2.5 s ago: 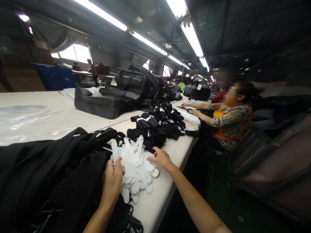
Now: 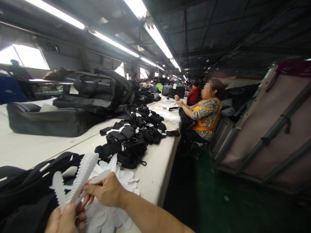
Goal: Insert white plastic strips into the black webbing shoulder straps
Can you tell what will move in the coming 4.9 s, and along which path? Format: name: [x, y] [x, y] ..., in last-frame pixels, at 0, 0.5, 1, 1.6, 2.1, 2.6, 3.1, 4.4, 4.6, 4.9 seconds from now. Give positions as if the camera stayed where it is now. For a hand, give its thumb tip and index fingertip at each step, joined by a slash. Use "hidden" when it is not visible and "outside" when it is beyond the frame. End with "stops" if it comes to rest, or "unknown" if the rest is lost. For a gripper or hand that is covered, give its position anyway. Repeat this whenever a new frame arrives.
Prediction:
bunch of white serrated plastic strips: hidden hidden [81, 181] [69, 189] [85, 185] [83, 184] [59, 196] [89, 182] stops
white serrated plastic strip: [101, 177] [114, 159] [113, 160] [101, 169] [101, 171] [101, 172] [111, 166] [101, 172] stops
right hand: [78, 191]/[78, 198] [105, 163]/[107, 168] [99, 169]/[102, 176] [97, 171]/[103, 179] [89, 179]/[98, 187] [92, 174]/[95, 184] [109, 160]/[110, 168] [90, 177]/[92, 182] [90, 180]/[91, 180] [89, 184]/[94, 183]

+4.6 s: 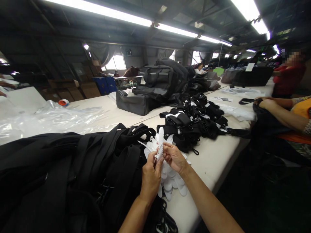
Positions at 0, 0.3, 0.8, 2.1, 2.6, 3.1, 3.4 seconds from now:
bunch of white serrated plastic strips: [159, 146] [160, 148] [162, 150] [162, 153] [154, 152] [155, 159] [149, 157]
white serrated plastic strip: [167, 143] [167, 144] [168, 139] [168, 142] [168, 144] [162, 146] [163, 148]
left hand: [163, 158]/[161, 153] [163, 161]/[160, 153] [162, 157]/[163, 162] [161, 158]/[166, 157] [160, 156]/[159, 157] [156, 158]/[157, 160] [154, 154]/[154, 155]
right hand: [162, 146]/[161, 146] [161, 148]/[162, 149] [164, 144]/[165, 147] [163, 147]/[164, 149] [166, 142]/[167, 148] [160, 146]/[166, 155] [161, 144]/[165, 153]

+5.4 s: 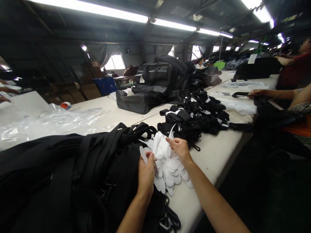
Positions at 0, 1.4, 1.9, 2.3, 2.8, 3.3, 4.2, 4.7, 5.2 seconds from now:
bunch of white serrated plastic strips: [145, 157] [149, 156] [152, 157] [148, 155] [150, 155] [152, 156] [150, 158] [150, 155] [150, 152]
white serrated plastic strip: [171, 135] hidden [170, 141] [182, 138] [173, 142] hidden hidden hidden hidden
left hand: [153, 152]/[152, 154] [157, 154]/[157, 163] [160, 156]/[158, 161] [153, 150]/[157, 155] [156, 152]/[158, 153] [156, 154]/[150, 147] [155, 156]/[155, 152] unknown

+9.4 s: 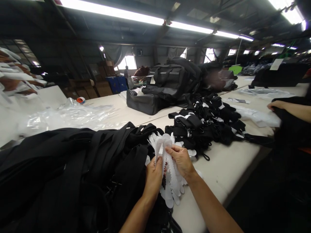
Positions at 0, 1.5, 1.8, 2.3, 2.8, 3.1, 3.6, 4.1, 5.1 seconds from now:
bunch of white serrated plastic strips: [159, 154] [152, 154] [152, 155] [148, 155] [150, 154] [151, 154] [155, 157] [155, 158] hidden
white serrated plastic strip: [170, 161] [180, 153] [167, 159] [164, 155] [165, 162] [167, 162] [170, 162] [177, 162] [174, 152]
left hand: [162, 156]/[165, 164] [158, 154]/[157, 171] [157, 153]/[156, 168] [152, 154]/[155, 164] [155, 153]/[156, 165] [155, 153]/[156, 162] [162, 155]/[161, 164] [161, 155]/[163, 160] unknown
right hand: [166, 147]/[165, 151] [179, 139]/[180, 142] [168, 145]/[167, 144] [164, 151]/[165, 154] [159, 157]/[158, 160] [162, 154]/[165, 157] [165, 148]/[164, 146] [170, 146]/[169, 148] [171, 144]/[174, 138]

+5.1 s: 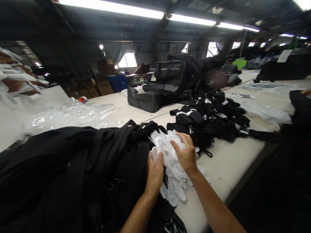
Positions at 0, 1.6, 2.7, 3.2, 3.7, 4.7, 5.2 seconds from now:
bunch of white serrated plastic strips: hidden [155, 159] [158, 157] [162, 157] [151, 152] [163, 155] [159, 151]
white serrated plastic strip: [176, 149] [170, 151] hidden hidden hidden hidden hidden
right hand: [173, 141]/[176, 135] [173, 140]/[175, 147] [162, 144]/[164, 147] [164, 149]/[165, 154] [180, 136]/[181, 143] [165, 148]/[170, 154] [183, 133]/[180, 132]

